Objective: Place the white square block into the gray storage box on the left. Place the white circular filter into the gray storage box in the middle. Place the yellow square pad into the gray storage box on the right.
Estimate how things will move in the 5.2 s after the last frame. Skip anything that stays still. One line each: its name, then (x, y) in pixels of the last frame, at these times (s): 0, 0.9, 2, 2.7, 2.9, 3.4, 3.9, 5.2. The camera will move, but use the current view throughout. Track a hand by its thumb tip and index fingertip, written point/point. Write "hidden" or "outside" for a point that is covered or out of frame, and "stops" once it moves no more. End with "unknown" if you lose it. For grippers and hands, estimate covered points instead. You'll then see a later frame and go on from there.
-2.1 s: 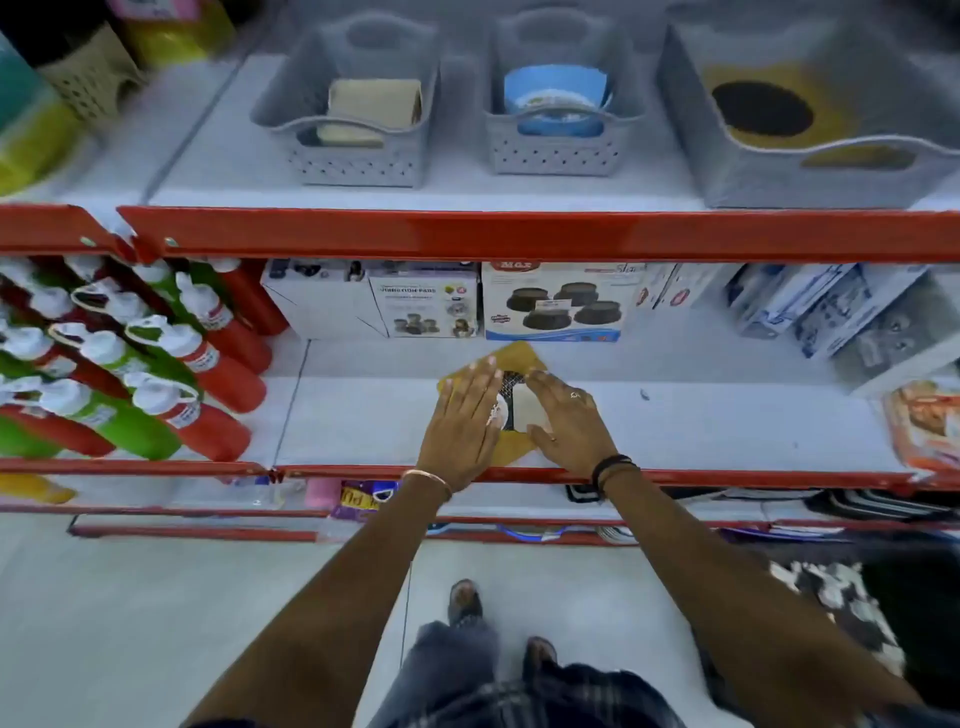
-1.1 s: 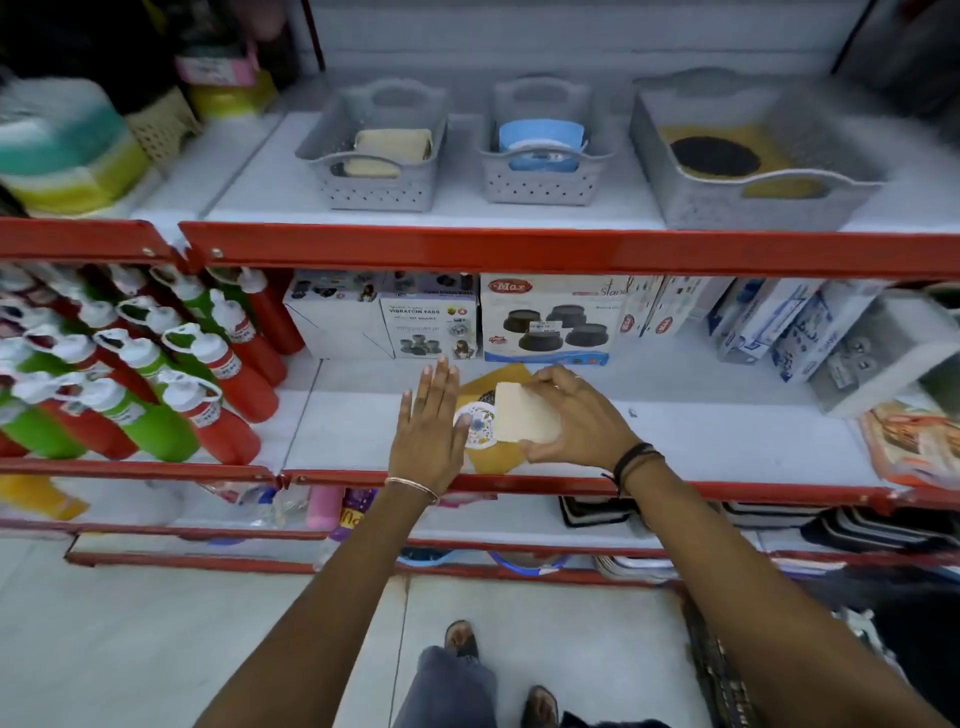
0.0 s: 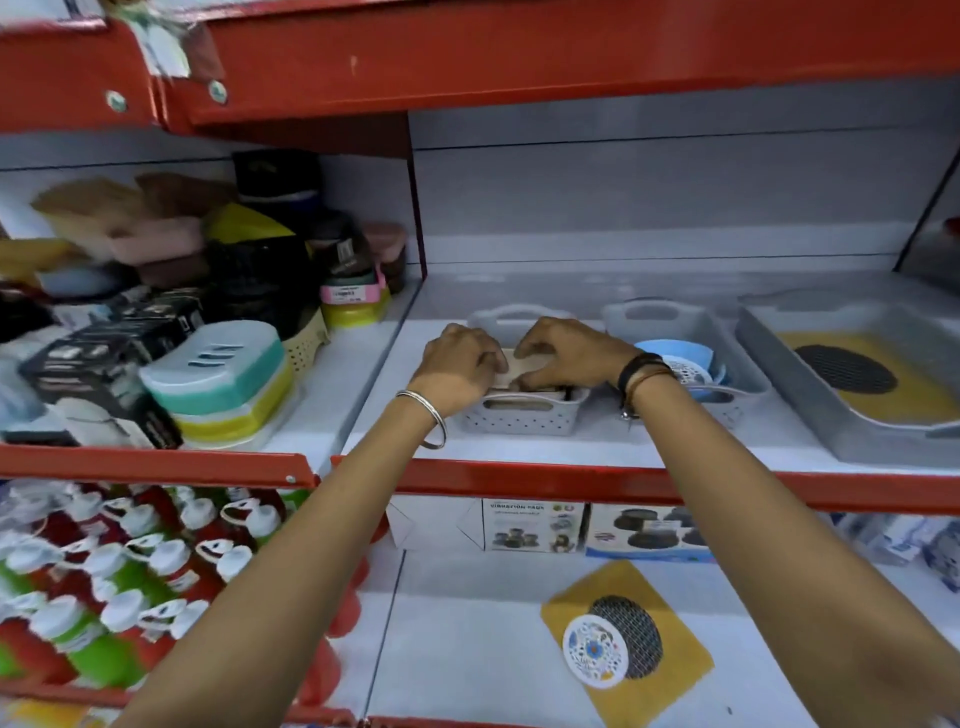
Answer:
white circular filter: (595, 651) (595, 651) (720, 646) (697, 347) (687, 355) (673, 370) stops
yellow square pad with black mesh: (626, 641) (626, 641) (626, 641) (626, 641) (626, 641) (626, 641) (626, 641) (701, 627)
left hand: (482, 355)/(503, 373) (582, 592)/(596, 546) (659, 656)/(641, 583) (667, 360)/(656, 341) (653, 358)/(655, 373) (662, 335)/(672, 341) (683, 560)/(692, 539) (660, 709)/(613, 651)
right hand: (514, 383)/(514, 354) (631, 585)/(622, 555) (731, 718)/(710, 615) (693, 377)/(696, 343) (675, 375)/(680, 362) (710, 340)/(702, 324) (737, 580)/(722, 565) (789, 666)/(807, 658)

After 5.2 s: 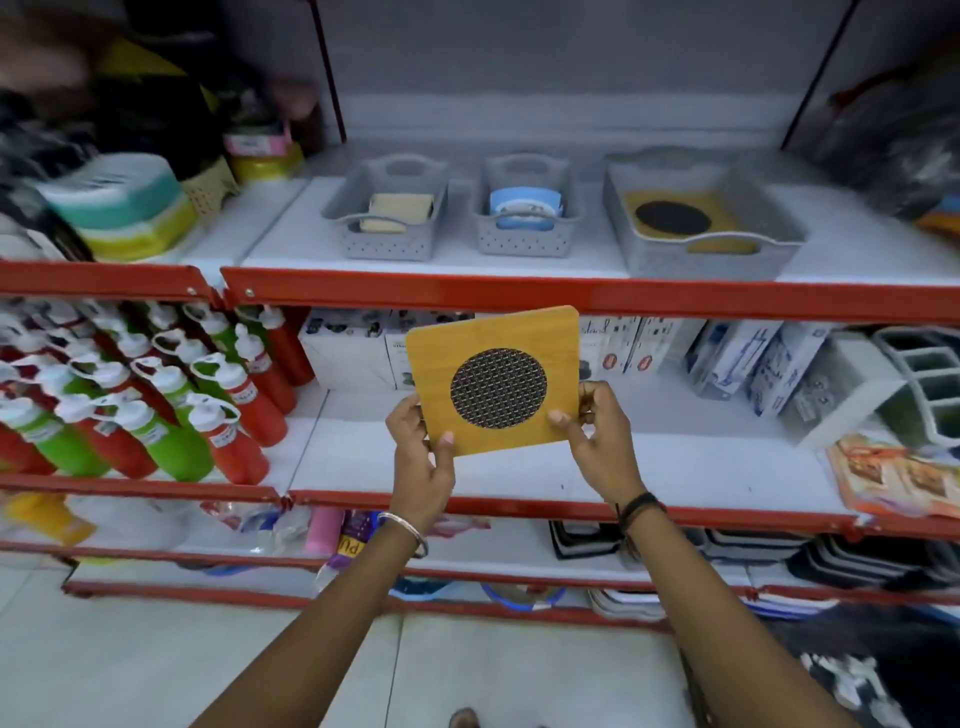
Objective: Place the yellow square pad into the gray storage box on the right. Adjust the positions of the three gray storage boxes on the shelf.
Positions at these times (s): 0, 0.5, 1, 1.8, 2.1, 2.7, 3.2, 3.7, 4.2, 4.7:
yellow square pad with black mesh: (497, 384) (653, 157) (707, 184) (679, 209) stops
left hand: (452, 427)/(426, 395) (579, 202)/(575, 152) (686, 202)/(673, 189) (665, 236)/(667, 225) (627, 153)/(630, 147) (516, 214)/(513, 198) (489, 194)/(489, 186) (388, 225)/(398, 181) (360, 191)/(370, 174) (360, 177)/(379, 170)
right hand: (553, 408)/(567, 404) (730, 181)/(750, 154) (795, 172)/(790, 208) (698, 237)/(682, 217) (663, 158)/(662, 145) (538, 202)/(546, 180) (563, 182)/(555, 180) (412, 207)/(414, 153) (431, 177)/(430, 150) (475, 156)/(476, 139)

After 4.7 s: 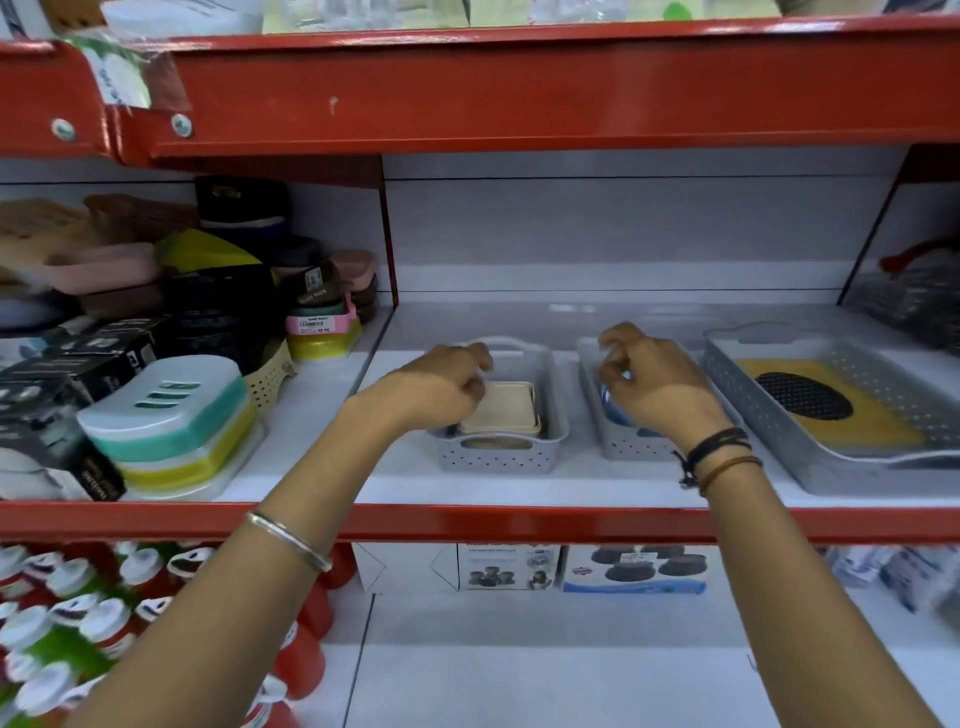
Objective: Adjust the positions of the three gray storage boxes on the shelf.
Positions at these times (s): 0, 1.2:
small gray perforated storage box: (501, 411) (528, 456)
small gray storage box with blue items: (645, 405) (714, 443)
left hand: (473, 384)/(489, 370) (753, 471)/(720, 449)
right hand: (608, 359)/(600, 337) (867, 434)/(865, 458)

